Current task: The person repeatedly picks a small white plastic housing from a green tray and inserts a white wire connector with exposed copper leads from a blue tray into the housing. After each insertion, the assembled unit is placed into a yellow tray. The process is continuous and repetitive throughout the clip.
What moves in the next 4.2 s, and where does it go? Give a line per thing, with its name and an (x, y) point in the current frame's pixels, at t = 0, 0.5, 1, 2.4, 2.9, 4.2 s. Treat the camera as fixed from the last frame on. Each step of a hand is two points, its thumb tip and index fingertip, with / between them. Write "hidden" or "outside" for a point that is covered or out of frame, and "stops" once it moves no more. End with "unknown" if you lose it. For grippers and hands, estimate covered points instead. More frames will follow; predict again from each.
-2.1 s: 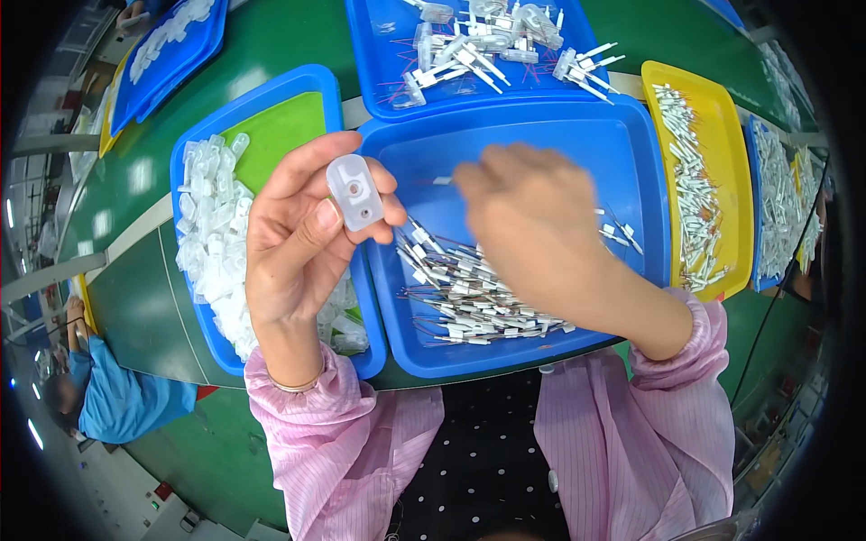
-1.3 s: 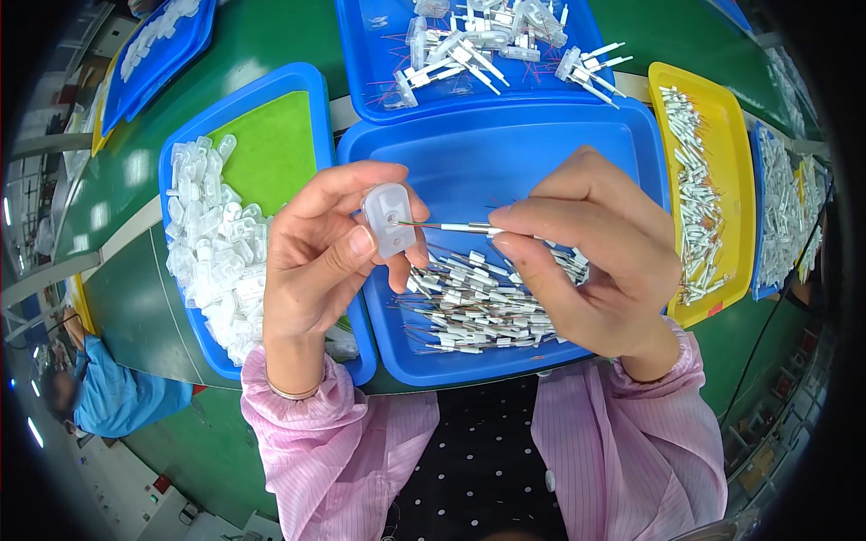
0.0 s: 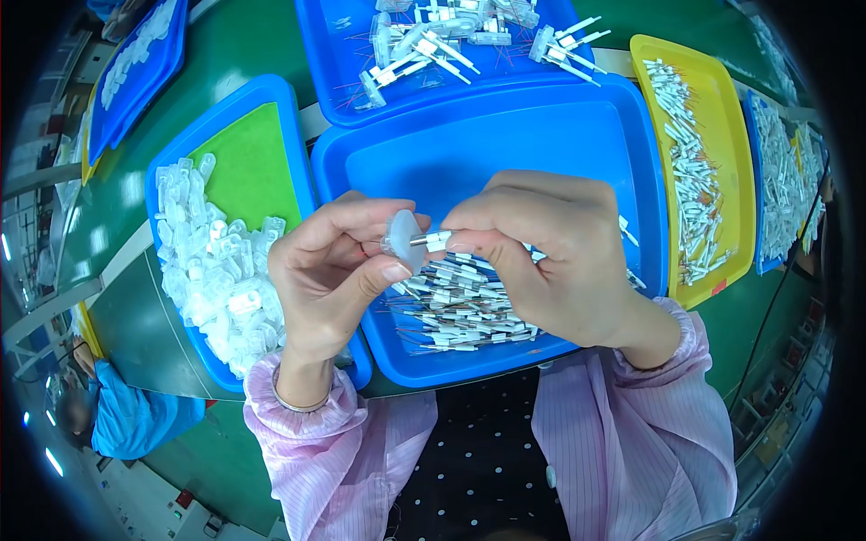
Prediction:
translucent plastic housing: (403, 242) (404, 254) (393, 223) (375, 219) (378, 221) (439, 210)
thin-tipped white wire connector: (440, 241) (434, 256) (447, 216) (441, 212) (444, 217) (504, 213)
white connector with red lead: hidden hidden hidden (516, 259) (489, 303) (516, 232)
left hand: (411, 264)/(401, 202) (411, 279)/(397, 225) (397, 240)/(387, 193) (384, 251)/(378, 177) (388, 254)/(376, 178) (390, 247)/(370, 157)
right hand: (468, 236)/(461, 232) (477, 258)/(467, 248) (675, 113)/(678, 112) (482, 269)/(500, 237) (469, 296)/(483, 276) (474, 234)/(469, 226)

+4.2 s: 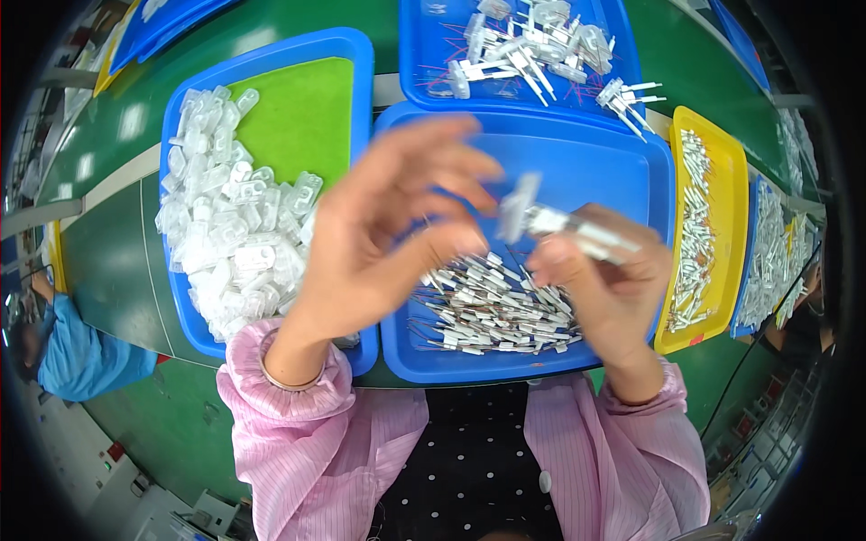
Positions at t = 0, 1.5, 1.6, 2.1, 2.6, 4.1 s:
translucent plastic housing: hidden (473, 215) (463, 209) (453, 218) (453, 224) (455, 217)
thin-tipped white wire connector: hidden (495, 242) (497, 240) (558, 248) (576, 268) (506, 228)
left hand: (485, 229)/(478, 139) (455, 220)/(478, 168) (465, 233)/(481, 167) (444, 249)/(458, 164) (442, 242)/(472, 183) (460, 246)/(456, 188)
right hand: (547, 238)/(542, 229) (508, 260)/(498, 224) (508, 257)/(502, 216) (556, 258)/(567, 239) (554, 270)/(560, 251) (694, 175)/(692, 168)

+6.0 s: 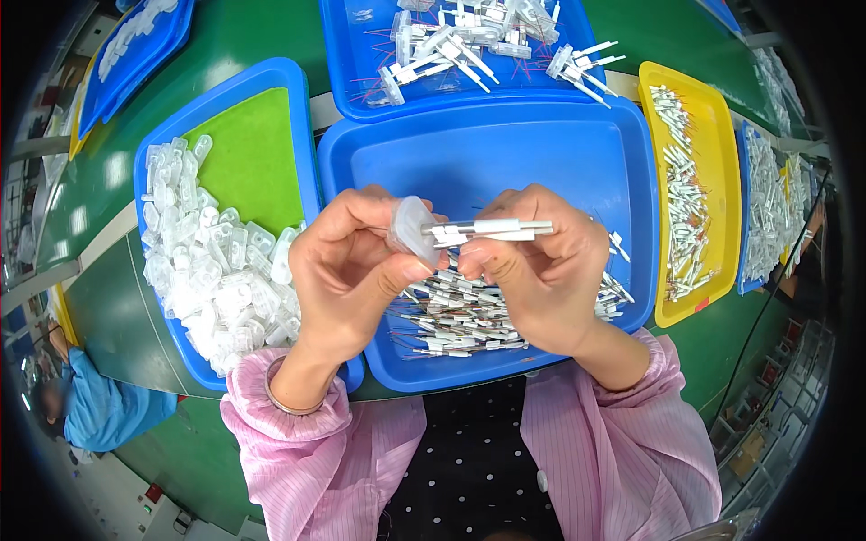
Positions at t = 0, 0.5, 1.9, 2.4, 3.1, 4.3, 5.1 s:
translucent plastic housing: hidden hidden (364, 197) (373, 216) (366, 222) (416, 252) (378, 221)
thin-tipped white wire connector: hidden hidden (427, 220) (485, 209) (481, 224) (446, 254) (434, 218)
left hand: (426, 267)/(412, 216) (438, 258)/(422, 204) (337, 203)/(343, 190) (352, 234)/(371, 156) (355, 250)/(362, 172) (430, 284)/(415, 238) (385, 246)/(368, 192)
right hand: (463, 247)/(468, 239) (467, 245)/(478, 242) (437, 220)/(441, 210) (503, 218)/(492, 193) (501, 230)/(504, 214) (483, 257)/(464, 247) (678, 156)/(675, 150)

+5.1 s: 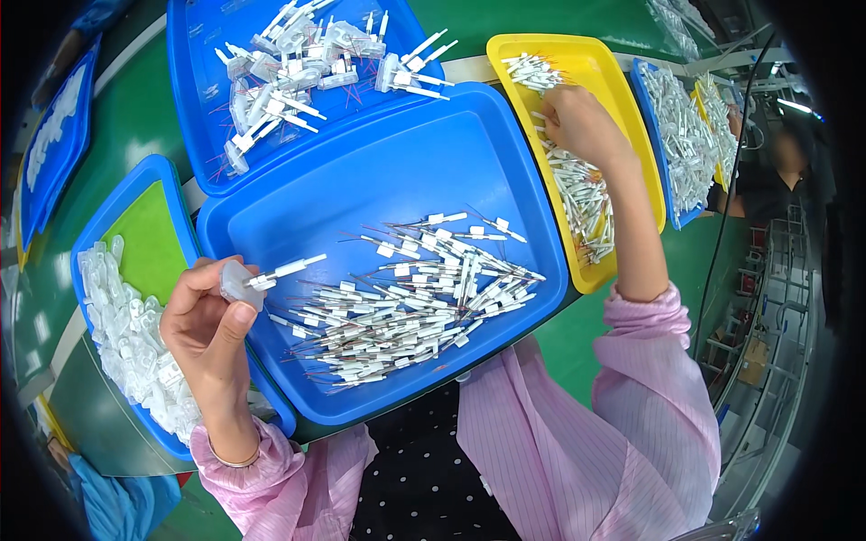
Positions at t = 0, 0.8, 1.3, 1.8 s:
translucent plastic housing: (241, 285) (245, 279) (253, 292) (268, 287)
thin-tipped white wire connector: (287, 269) (273, 256) (306, 278) (311, 259)
white connector with red lead: hidden (341, 267) (353, 331) (328, 269)
left hand: (246, 307)/(232, 262) (229, 301)/(228, 229) (252, 315)/(242, 239) (273, 309)/(270, 262)
right hand: (560, 118)/(555, 113) (356, 281)/(338, 249) (339, 327)/(307, 310) (310, 289)/(300, 279)

